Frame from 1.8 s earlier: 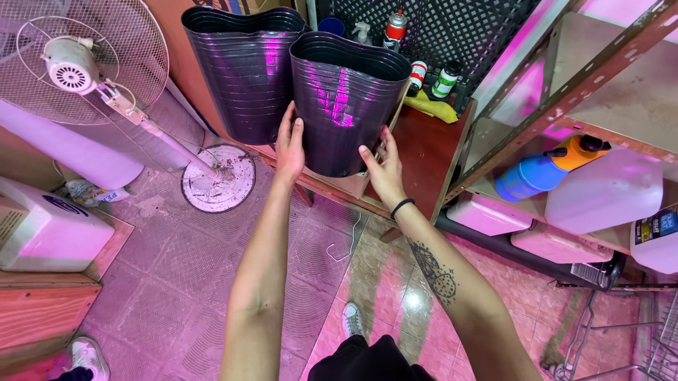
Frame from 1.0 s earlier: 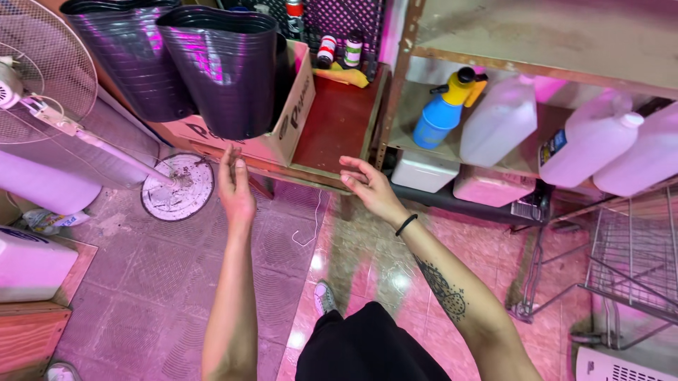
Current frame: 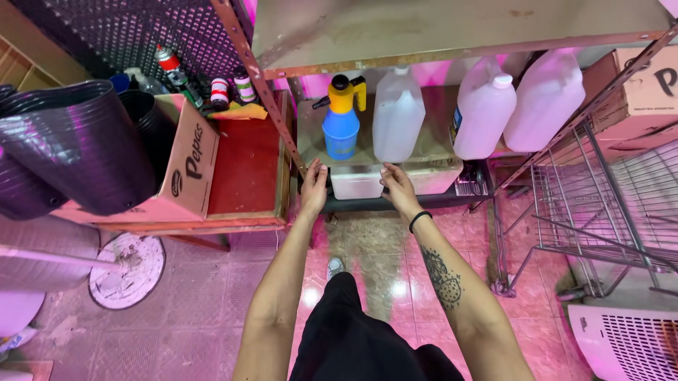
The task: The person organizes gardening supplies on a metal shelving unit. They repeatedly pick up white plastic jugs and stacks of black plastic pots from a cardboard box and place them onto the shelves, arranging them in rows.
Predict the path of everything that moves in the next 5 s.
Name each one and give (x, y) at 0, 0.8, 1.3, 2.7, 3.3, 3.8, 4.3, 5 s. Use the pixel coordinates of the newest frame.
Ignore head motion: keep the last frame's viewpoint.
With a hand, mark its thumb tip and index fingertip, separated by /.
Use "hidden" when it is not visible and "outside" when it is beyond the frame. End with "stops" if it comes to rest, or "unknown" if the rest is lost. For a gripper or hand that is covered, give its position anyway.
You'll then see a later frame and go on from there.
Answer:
blue and yellow pump sprayer: (341, 122) (345, 122) (337, 138) (235, 164) (228, 115) (226, 103) (222, 107) (222, 107)
left hand: (324, 167)/(319, 159) (332, 122)/(327, 117) (322, 144)/(317, 137) (228, 177)/(225, 175) (220, 126)/(216, 124) (217, 117)/(214, 113) (218, 137)/(214, 132) (296, 236)/(293, 221)
right hand: (383, 170)/(385, 164) (357, 124)/(365, 121) (349, 144)/(359, 135) (239, 168)/(252, 155) (234, 122)/(248, 113) (230, 115)/(243, 102) (237, 140)/(250, 130) (367, 238)/(369, 222)

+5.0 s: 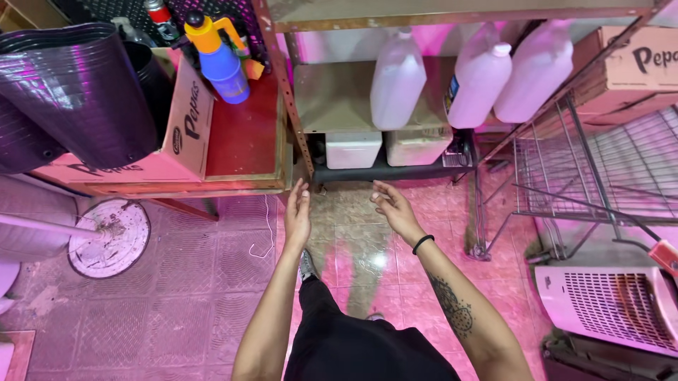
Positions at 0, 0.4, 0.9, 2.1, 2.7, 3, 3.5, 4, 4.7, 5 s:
translucent white plastic jug: (397, 81) (397, 81) (397, 81) (410, 111) (336, 155) (285, 150) (251, 106) (256, 70) stops
left hand: (306, 194)/(301, 179) (354, 183)/(350, 170) (379, 122)/(373, 115) (388, 125)/(381, 118) (315, 186)/(307, 170) (269, 183)/(258, 168) (233, 130)/(227, 120) (238, 93)/(234, 86) (232, 109)/(229, 103) (252, 148)/(249, 138)
right hand: (375, 196)/(376, 183) (423, 193)/(424, 183) (439, 137)/(440, 132) (434, 129)/(436, 122) (366, 181)/(369, 164) (315, 171)/(319, 159) (268, 129)/(280, 120) (264, 97)/(283, 91) (269, 110)/(284, 101) (319, 147)/(324, 136)

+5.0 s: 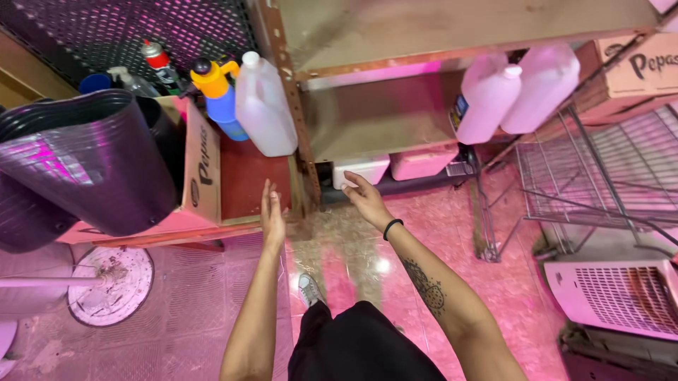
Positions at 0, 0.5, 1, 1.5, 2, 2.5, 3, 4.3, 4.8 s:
white plastic jug with dark label: (486, 99) (486, 99) (486, 99) (486, 99) (483, 100) (479, 105) (453, 131) (242, 170) (235, 146)
left hand: (274, 194)/(268, 182) (358, 224)/(349, 210) (426, 188)/(419, 175) (459, 140)/(447, 134) (466, 106)/(451, 104) (465, 109)/(452, 107) (442, 145)/(428, 138) (224, 197)/(213, 188) (214, 170)/(207, 164)
right hand: (344, 187)/(346, 174) (444, 222)/(442, 210) (503, 196)/(503, 188) (513, 151)/(511, 147) (510, 102)/(505, 102) (508, 105)/(502, 104) (484, 142)/(480, 134) (263, 182)/(271, 174) (250, 156)/(261, 152)

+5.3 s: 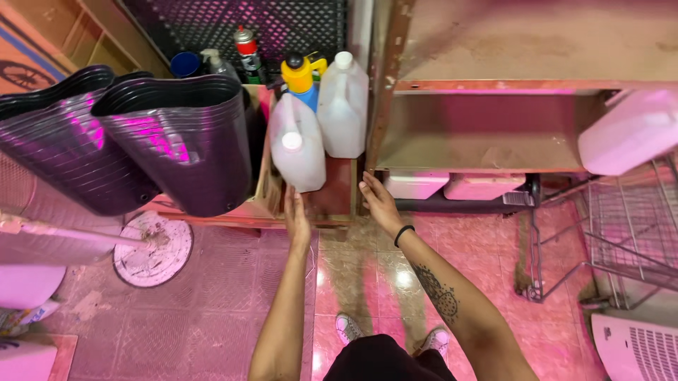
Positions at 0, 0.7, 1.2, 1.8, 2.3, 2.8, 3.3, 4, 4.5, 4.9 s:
translucent white plastic jug: (629, 132) (629, 132) (629, 132) (616, 129) (610, 141) (524, 173) (381, 182) (338, 166) stops
left hand: (297, 195)/(289, 187) (486, 206)/(475, 193) (599, 172)/(584, 160) (619, 129)/(599, 123) (607, 153)/(590, 141) (518, 199)/(502, 181) (368, 212)/(356, 194) (317, 189)/(311, 175) (310, 187)/(306, 177) (304, 227)/(300, 210)
right hand: (362, 183)/(364, 174) (576, 212)/(571, 203) (667, 171)/(660, 166) (668, 136)/(657, 132) (658, 160)/(648, 154) (562, 204)/(559, 190) (414, 209)/(414, 192) (356, 194)/(365, 178) (352, 188)/(363, 172) (391, 214)/(392, 194)

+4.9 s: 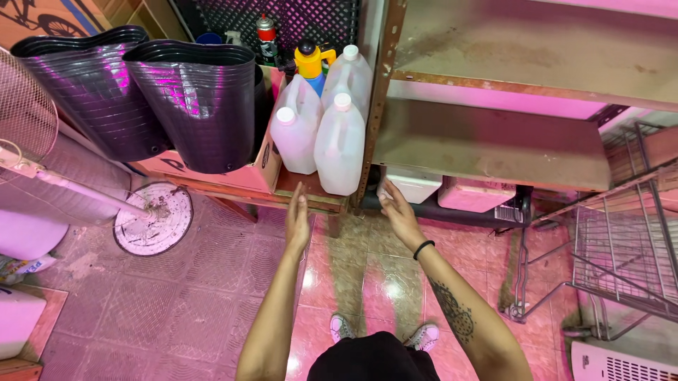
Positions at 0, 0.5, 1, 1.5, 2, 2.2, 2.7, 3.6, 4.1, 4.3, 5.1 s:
left hand: (301, 198)/(300, 184) (333, 268)/(330, 243) outside/(441, 370) outside outside outside outside outside outside outside/(380, 367) (310, 185)/(306, 173)
right hand: (382, 196)/(386, 180) (492, 264)/(485, 242) outside outside outside outside outside outside outside (549, 378)/(536, 347) (383, 200)/(383, 188)

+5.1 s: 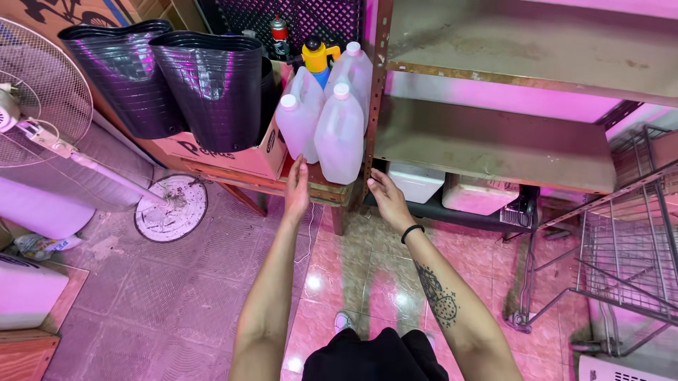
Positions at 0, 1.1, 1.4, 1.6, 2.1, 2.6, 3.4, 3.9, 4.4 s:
translucent white plastic jug: (339, 135) (346, 158) (379, 167) (403, 158) (414, 130) (412, 122) stops
left hand: (304, 167)/(302, 156) (329, 179)/(320, 167) (365, 192)/(354, 171) (388, 179)/(378, 159) (405, 141)/(393, 127) (404, 122)/(392, 113) (292, 162)/(286, 151) (280, 131)/(274, 125) (280, 139)/(273, 131)
right hand: (370, 182)/(372, 172) (364, 175)/(371, 160) (396, 190)/(405, 174) (419, 181)/(428, 168) (428, 146)/(436, 137) (428, 126)/(435, 119) (347, 173)/(351, 164) (314, 131)/(326, 127) (313, 131)/(323, 125)

